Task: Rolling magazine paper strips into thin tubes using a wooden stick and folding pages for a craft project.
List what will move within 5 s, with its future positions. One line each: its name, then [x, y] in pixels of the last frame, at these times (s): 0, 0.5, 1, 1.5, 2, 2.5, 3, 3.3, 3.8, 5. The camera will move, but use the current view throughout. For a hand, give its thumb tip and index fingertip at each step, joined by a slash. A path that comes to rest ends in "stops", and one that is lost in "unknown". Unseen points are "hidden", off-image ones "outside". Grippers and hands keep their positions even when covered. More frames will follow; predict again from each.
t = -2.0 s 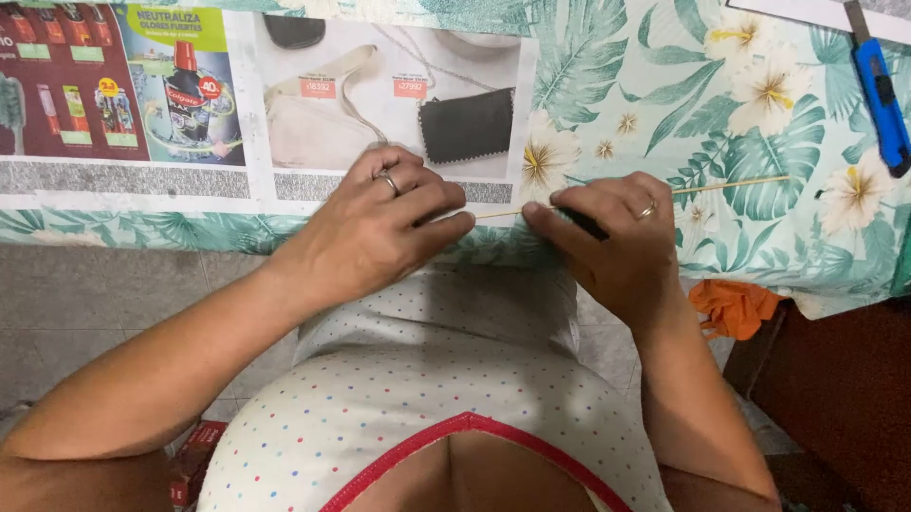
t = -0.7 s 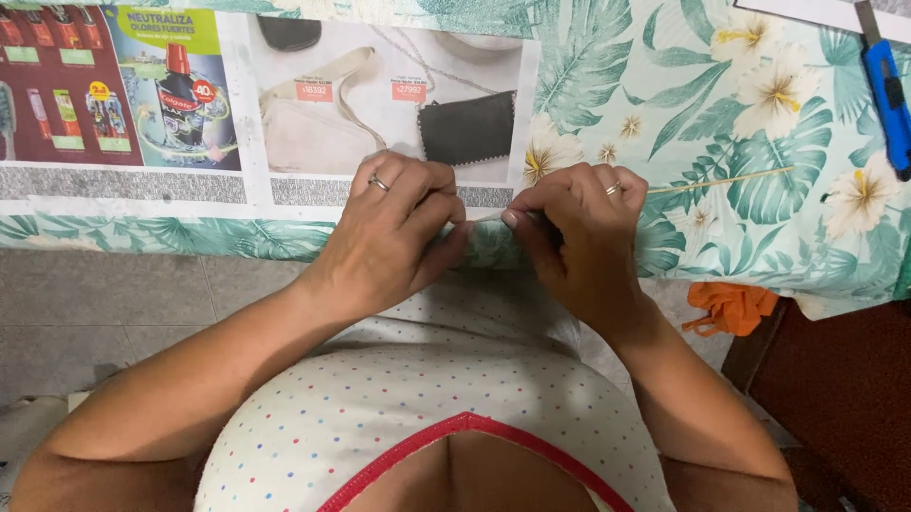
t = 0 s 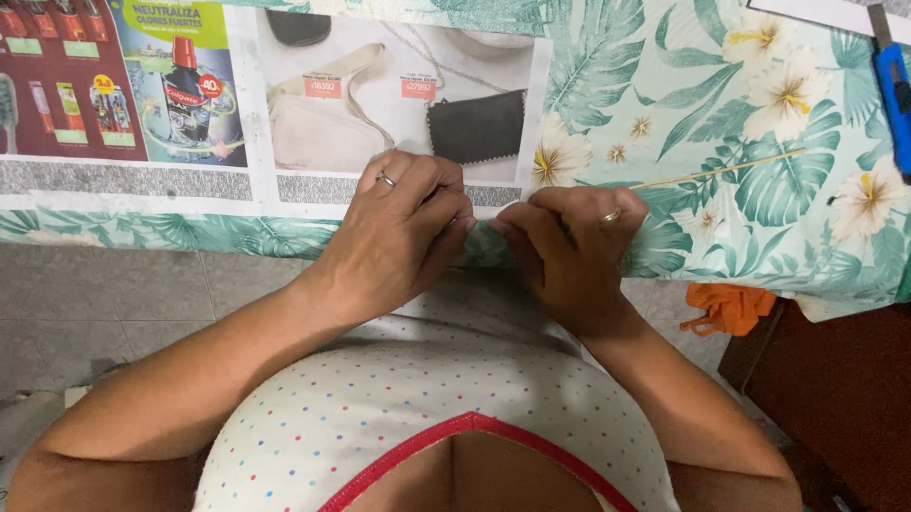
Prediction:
thin wooden stick: [648, 185] [656, 189] [658, 185] [660, 183] [668, 182] [669, 186] [658, 188] [660, 189] [663, 185] [633, 183]
left hand: [460, 210]/[459, 214] [463, 215]/[465, 216] [472, 220]/[472, 207] [459, 210]/[467, 210] [461, 213]/[473, 225] [459, 227]/[480, 225] [464, 225]/[472, 225] [459, 223]/[472, 228] [458, 224]/[480, 226] [462, 221]/[495, 203]
right hand: [500, 220]/[507, 222] [503, 198]/[508, 208] [494, 195]/[517, 207] [485, 195]/[519, 205] [534, 204]/[532, 199] [519, 205]/[525, 206] [516, 207]/[517, 213] [512, 205]/[518, 213] [508, 195]/[523, 208] [583, 182]/[581, 192]

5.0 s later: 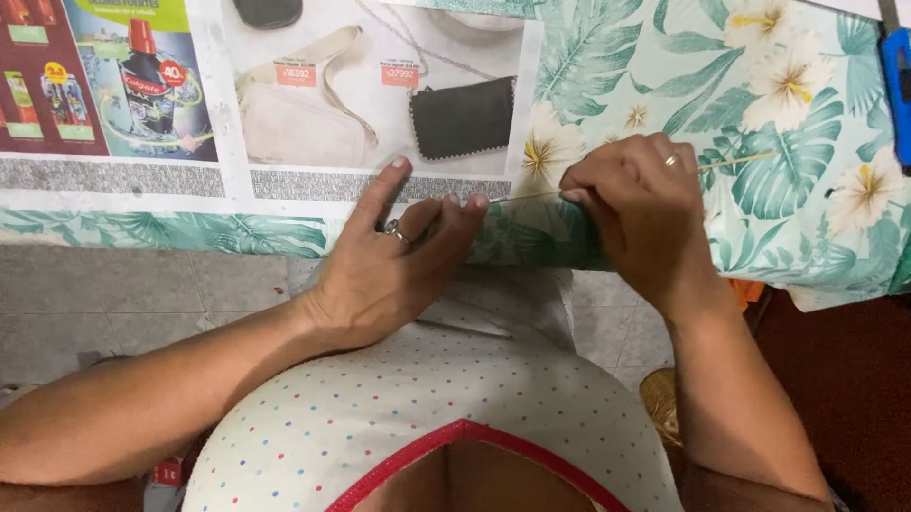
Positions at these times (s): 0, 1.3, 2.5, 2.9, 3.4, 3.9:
printed magazine paper strip: [245, 108] [234, 108] [227, 109] [221, 107] [215, 109] [207, 104]
thin wooden stick: [626, 179] [588, 178] [585, 147] [585, 134] [566, 124] [556, 106]
left hand: [448, 218]/[481, 200] [402, 241]/[438, 199] [435, 226]/[400, 145] [407, 196]/[387, 127] [387, 194]/[356, 113] [356, 187]/[323, 100]
right hand: [574, 178]/[572, 188] [466, 250]/[454, 198] [441, 238]/[431, 178] [427, 230]/[425, 164] [401, 228]/[406, 158] [383, 214]/[387, 146]

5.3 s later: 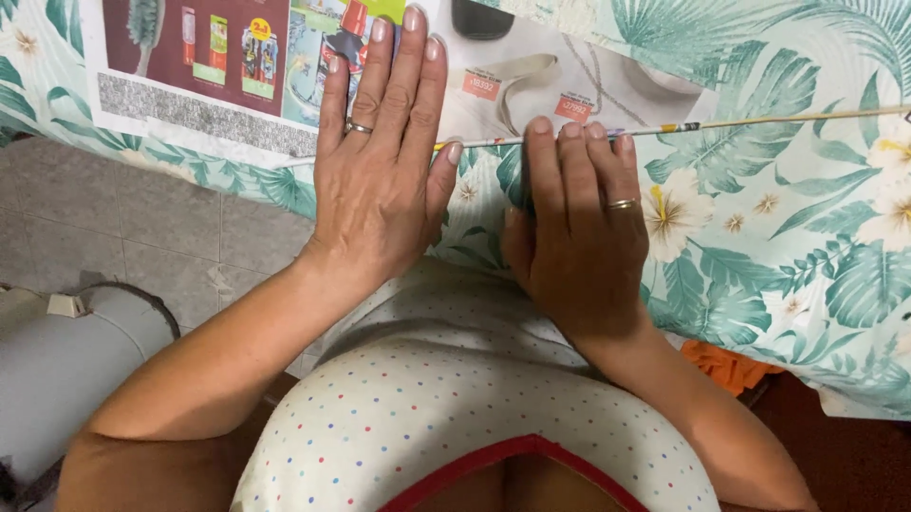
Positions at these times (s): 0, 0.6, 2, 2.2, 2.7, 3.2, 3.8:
printed magazine paper strip: [406, 82] [412, 79] outside outside outside outside outside
thin wooden stick: [747, 121] [761, 102] [580, 203] [618, 235] [605, 236] [576, 242] [564, 256]
left hand: [454, 137]/[440, 47] [454, 122]/[474, 93] [353, 59]/[358, 79] [338, 44]/[344, 53] [363, 69]/[365, 42] [393, 92]/[400, 75] [404, 93]/[412, 73]
right hand: [517, 206]/[537, 130] [533, 170]/[534, 116] [560, 221]/[590, 179] [668, 261]/[665, 250] [646, 255]/[637, 249] [610, 256]/[582, 256] [589, 251]/[564, 277]

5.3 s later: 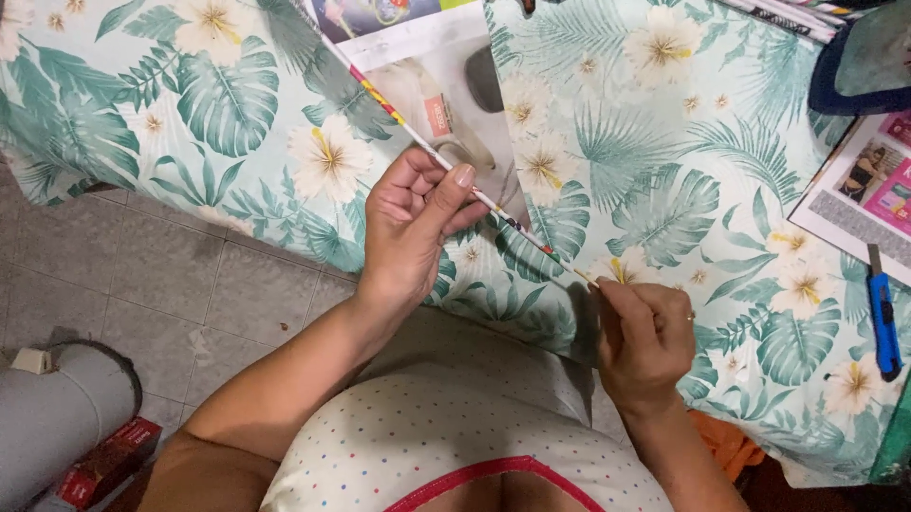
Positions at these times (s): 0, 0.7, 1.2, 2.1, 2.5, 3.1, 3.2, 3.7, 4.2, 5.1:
printed magazine paper strip: [424, 78] [442, 85] [446, 79] [444, 97] [431, 104] [448, 121] [452, 121] [437, 135] [438, 140] [429, 139]
thin wooden stick: [587, 279] [554, 311] [544, 315] [556, 322] [579, 316] [586, 341] [585, 344] [610, 338] [603, 349] [627, 355]
left hand: [463, 175]/[444, 184] [473, 194]/[466, 187] [466, 195]/[460, 188] [473, 200]/[472, 195] [477, 201]/[459, 206] [476, 204]/[481, 214] [474, 201]/[490, 211] [474, 199]/[471, 191] [458, 195]/[466, 218] [448, 189]/[447, 205]
right hand: [600, 289]/[610, 280] [569, 326]/[551, 346] [557, 330]/[547, 351] [579, 338]/[559, 344] [589, 327]/[597, 324] [611, 350]/[596, 368] [608, 355]/[591, 356] [629, 350]/[628, 341] [608, 376]/[616, 348] [628, 377]/[640, 359]

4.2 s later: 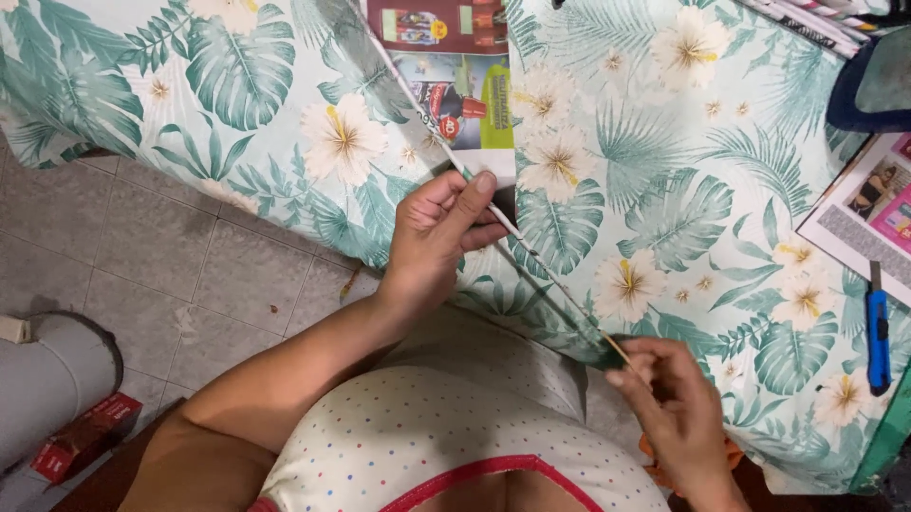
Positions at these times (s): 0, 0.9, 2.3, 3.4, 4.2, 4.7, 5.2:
thin wooden stick: [618, 350] [642, 357] [640, 370] [643, 379] [643, 384] [649, 387] [657, 382]
left hand: [485, 185]/[491, 209] [474, 178]/[471, 195] [454, 155]/[454, 145] [436, 136]/[426, 142] [444, 132]/[441, 138] [440, 135]/[431, 149] [442, 139]/[441, 147]
right hand: [615, 377]/[624, 350] [634, 379]/[648, 362] [672, 384]/[658, 378] [672, 394]/[658, 387] [668, 393]/[661, 389] [660, 407]/[676, 374] [684, 392]/[670, 388]

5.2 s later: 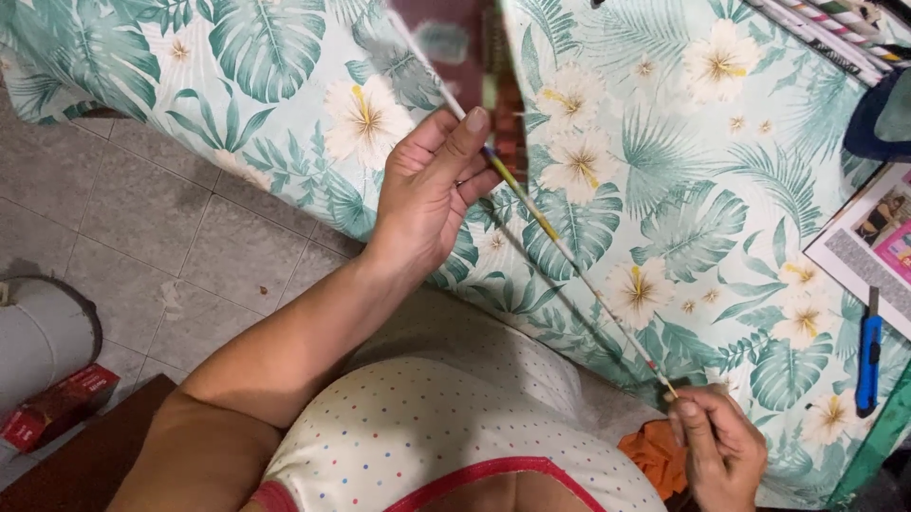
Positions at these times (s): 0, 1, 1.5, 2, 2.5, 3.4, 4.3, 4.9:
printed magazine paper strip: [491, 128] [445, 99] [429, 102] [418, 73] [417, 82] [420, 86] [421, 97] [397, 84]
thin wooden stick: [670, 390] [658, 356] [669, 371] [609, 323] [551, 353] [541, 363] [525, 356] [604, 344]
left hand: [482, 129]/[478, 137] [435, 99]/[440, 106] [414, 92]/[416, 103] [412, 68]/[417, 91] [409, 71]/[421, 96] [408, 87]/[427, 104] [407, 95]/[421, 110] [378, 70]/[396, 86]
right hand: [687, 401]/[672, 397] [669, 365]/[653, 362] outside outside [457, 225]/[447, 122] [439, 228]/[443, 82] [500, 66]/outside [469, 218]/[494, 131]

